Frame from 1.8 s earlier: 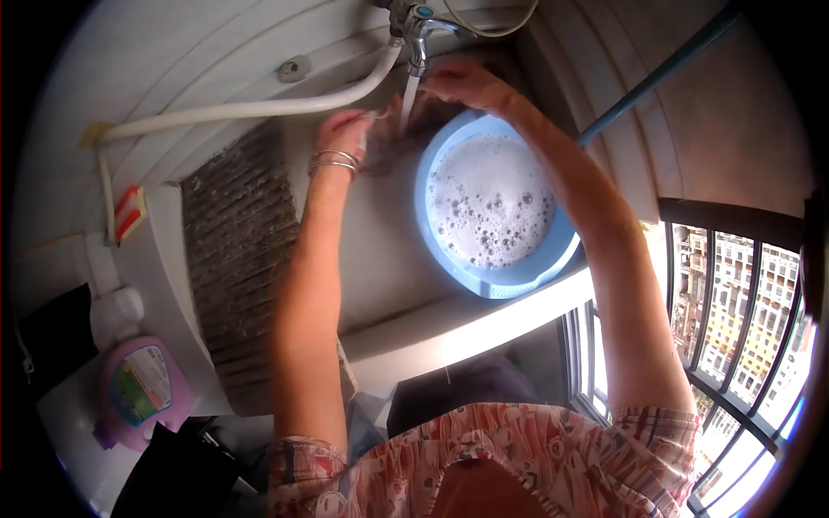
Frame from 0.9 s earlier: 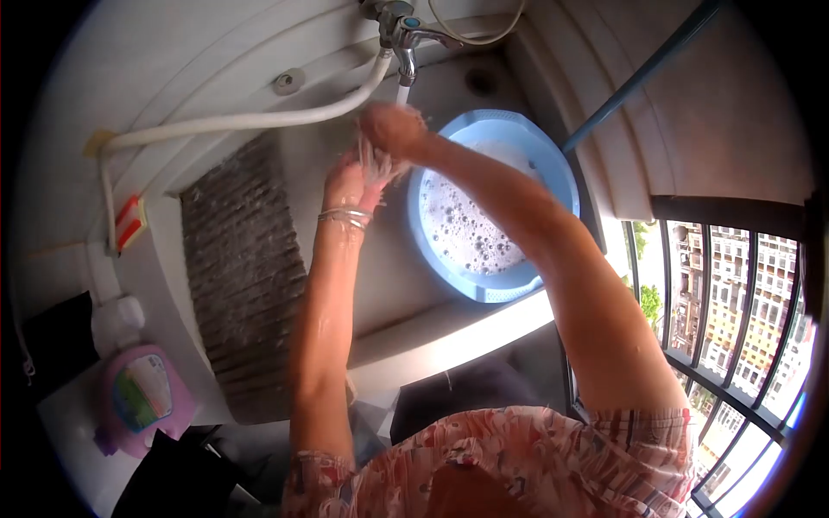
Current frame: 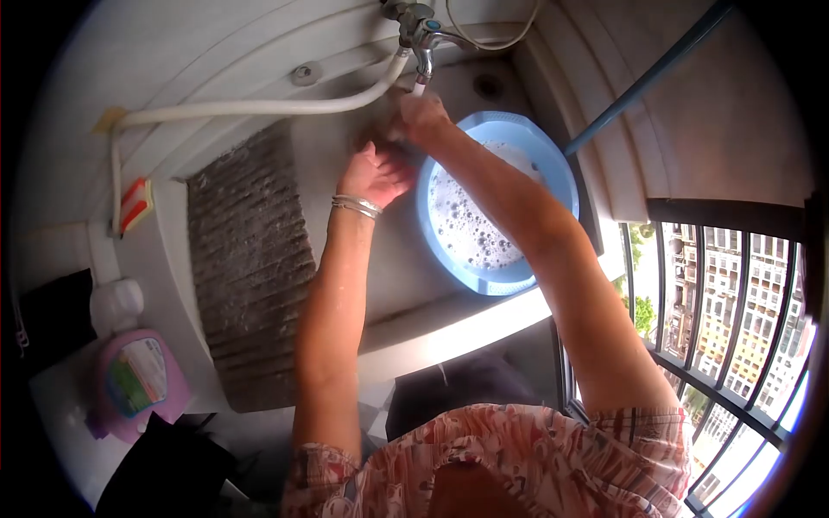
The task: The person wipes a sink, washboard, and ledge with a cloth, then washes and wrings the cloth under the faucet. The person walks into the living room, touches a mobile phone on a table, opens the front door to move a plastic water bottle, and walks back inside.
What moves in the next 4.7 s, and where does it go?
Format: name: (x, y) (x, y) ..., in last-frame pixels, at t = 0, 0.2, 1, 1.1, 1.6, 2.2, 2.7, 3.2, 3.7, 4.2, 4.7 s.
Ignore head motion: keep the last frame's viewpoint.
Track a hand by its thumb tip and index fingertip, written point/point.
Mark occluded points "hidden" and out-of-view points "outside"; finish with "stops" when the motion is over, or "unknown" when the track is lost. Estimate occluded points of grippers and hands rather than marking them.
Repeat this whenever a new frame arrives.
thin beige cloth: (392, 129) (399, 127) (276, 285) (270, 280) (247, 227) hidden hidden hidden hidden hidden hidden
left hand: (372, 138)/(396, 148) (362, 143)/(386, 151) (267, 287)/(249, 266) (268, 290)/(246, 271) (257, 224)/(243, 212) (288, 262)/(267, 243) (289, 261)/(272, 238) (288, 263)/(268, 238) (299, 270)/(265, 243) (292, 262)/(271, 244) (291, 260)/(259, 239)
right hand: (396, 96)/(402, 102) (419, 85)/(411, 87) (253, 249)/(247, 228) (263, 281)/(249, 260) (247, 232)/(247, 220) (244, 268)/(260, 259) (248, 271)/(253, 253) (255, 277)/(258, 259) (266, 288)/(273, 275) (262, 281)/(273, 265) (248, 271)/(258, 254)

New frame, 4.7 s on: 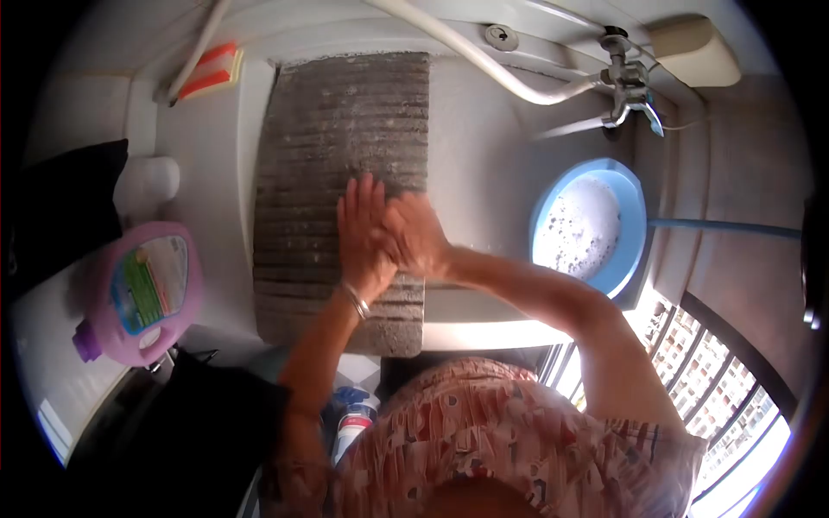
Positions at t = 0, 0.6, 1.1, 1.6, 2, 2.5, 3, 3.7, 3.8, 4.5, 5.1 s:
thin beige cloth: hidden (378, 214) (470, 168) (545, 135) (559, 132) (551, 134) (550, 135) (540, 135) (540, 132) (545, 129) (532, 136)
left hand: (406, 211)/(376, 174) (381, 207)/(369, 191) (396, 159)/(388, 145) (541, 142)/(535, 141) (560, 120)/(567, 118) (552, 116)/(550, 117) (542, 109)/(541, 113) (530, 101)/(529, 103) (532, 100)/(531, 101) (485, 113)/(485, 102) (485, 94)/(490, 97)
right hand: (366, 210)/(376, 192) (396, 223)/(391, 214) (383, 180)/(385, 160) (574, 114)/(562, 112) (575, 113)/(569, 110) (563, 118)/(559, 125) (568, 126)/(567, 111) (558, 124)/(545, 115) (563, 122)/(550, 114) (595, 110)/(592, 105) (580, 148)/(586, 136)

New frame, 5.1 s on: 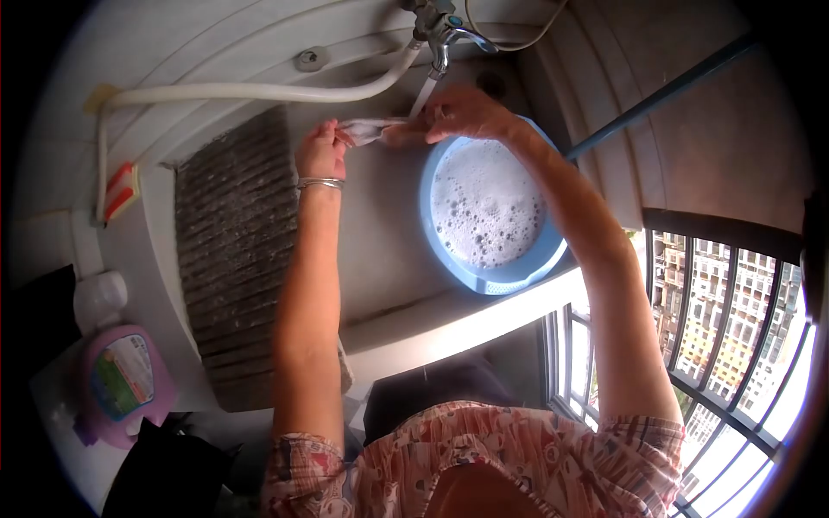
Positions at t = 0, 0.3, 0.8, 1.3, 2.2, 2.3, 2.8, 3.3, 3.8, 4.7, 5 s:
thin beige cloth: (382, 132) (388, 122) (408, 124) (359, 127) (405, 140) (398, 140) (370, 172) (390, 240) (401, 283) (353, 267) (325, 286)
chrome faucet lever: (474, 36) (474, 36) (474, 36) (474, 36) (474, 36) (473, 37) (455, 35) stops
left hand: (324, 117)/(332, 118) (342, 115)/(346, 111) (347, 120)/(359, 103) (384, 113)/(397, 105) (379, 113)/(414, 119) (371, 115)/(402, 113) (350, 160)/(377, 146) (371, 236)/(411, 203) (350, 263)/(417, 269) (300, 267)/(345, 246) (275, 283)/(304, 239)
right hand: (431, 118)/(438, 104) (407, 117)/(407, 99) (408, 114)/(397, 103) (372, 141)/(376, 125) (445, 76)/(446, 83) (488, 48)/(475, 62) (449, 62)/(445, 60) (449, 176)/(375, 157) (372, 208)/(370, 239) (312, 197)/(297, 213) (324, 202)/(270, 222)

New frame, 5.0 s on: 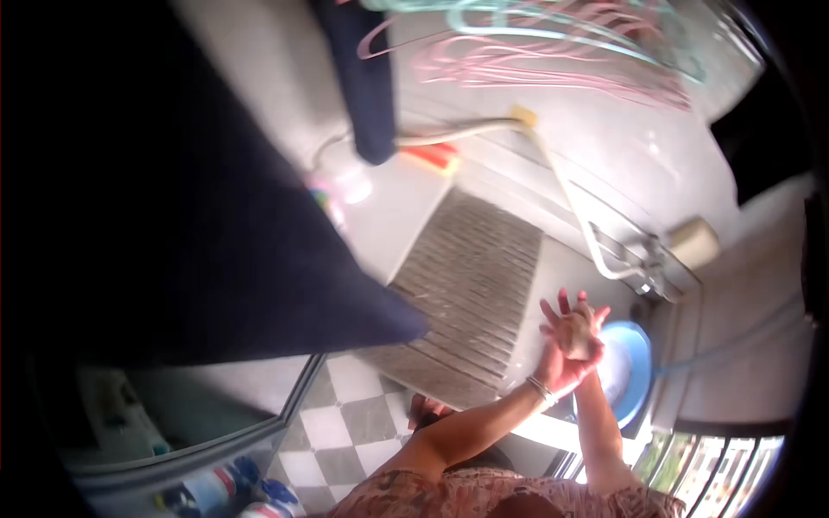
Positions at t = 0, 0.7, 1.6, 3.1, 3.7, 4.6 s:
thin beige cloth: (576, 337) (609, 325) (610, 368) (376, 468) (292, 444) (239, 420)
left hand: (569, 315)/(593, 310) (630, 321)/(623, 328) (623, 342)/(637, 337) (390, 463)/(383, 466) (331, 495)/(330, 494) (244, 417)/(248, 419)
right hand: (602, 304)/(580, 291) (609, 281)/(602, 269) (663, 303)/(640, 300) (553, 338)/(549, 333) (469, 445)/(465, 441) (278, 400)/(280, 400)

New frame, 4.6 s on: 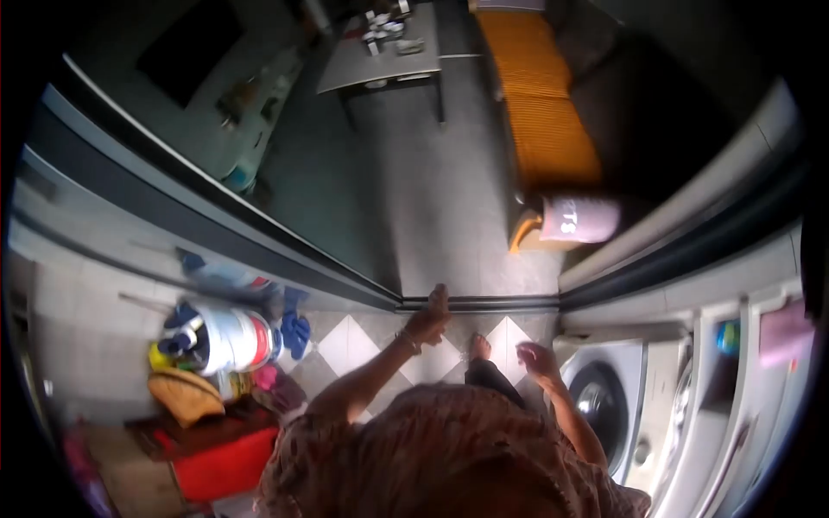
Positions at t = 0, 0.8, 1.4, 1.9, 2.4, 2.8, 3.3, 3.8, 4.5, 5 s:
thin beige cloth: (437, 306) (375, 109) (272, 93) (255, 56) (271, 32) (291, 18) (324, 3) outside outside outside
left hand: (454, 315)/(447, 318) (377, 113)/(381, 119) (267, 96)/(273, 94) (256, 56)/(259, 56) (267, 38)/(274, 40) (286, 19)/(292, 19) outside/(326, 2) outside outside outside
right hand: (520, 349)/(517, 348) (378, 110)/(375, 109) (279, 85)/(278, 91) (262, 49)/(260, 52) (284, 17)/(280, 19) (301, 13)/(301, 16) (365, 20)/(366, 22) outside outside outside

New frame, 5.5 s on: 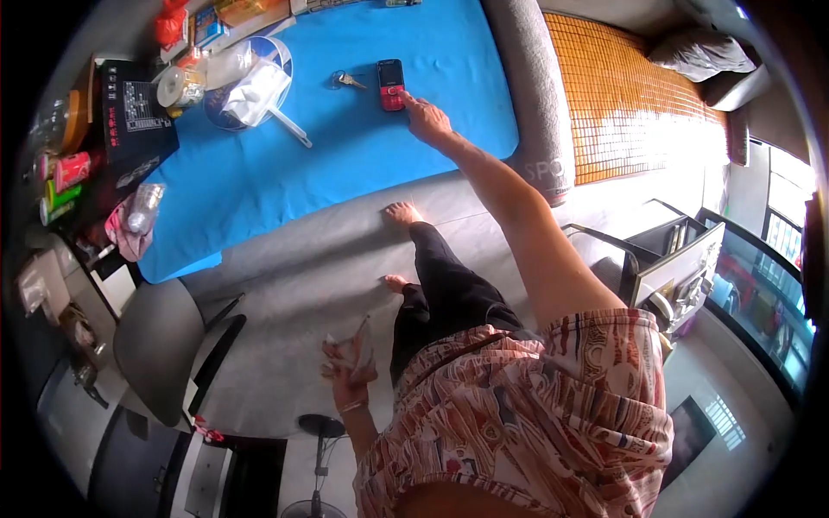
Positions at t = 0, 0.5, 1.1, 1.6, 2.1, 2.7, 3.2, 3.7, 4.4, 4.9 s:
thin beige cloth: (352, 354) (354, 347) (348, 330) (326, 389) (307, 486) (268, 507) (225, 493) (204, 499) (185, 488) (181, 492)
left hand: (340, 363)/(340, 351) (341, 356)/(339, 345) (363, 341)/(349, 314) (327, 404)/(323, 394) (304, 502)/(292, 496) (271, 512)/(269, 507) (237, 496)/(237, 491) (202, 501)/(199, 496) (188, 488)/(184, 484) (181, 491)/(178, 491)
right hand: (415, 115)/(399, 87) (374, 197)/(367, 192) (343, 313)/(346, 312) (322, 382)/(318, 373) (296, 467)/(296, 464) (257, 506)/(260, 503) (215, 497)/(218, 495) (207, 503)/(208, 502) (181, 491)/(182, 492) (166, 491)/(163, 491)

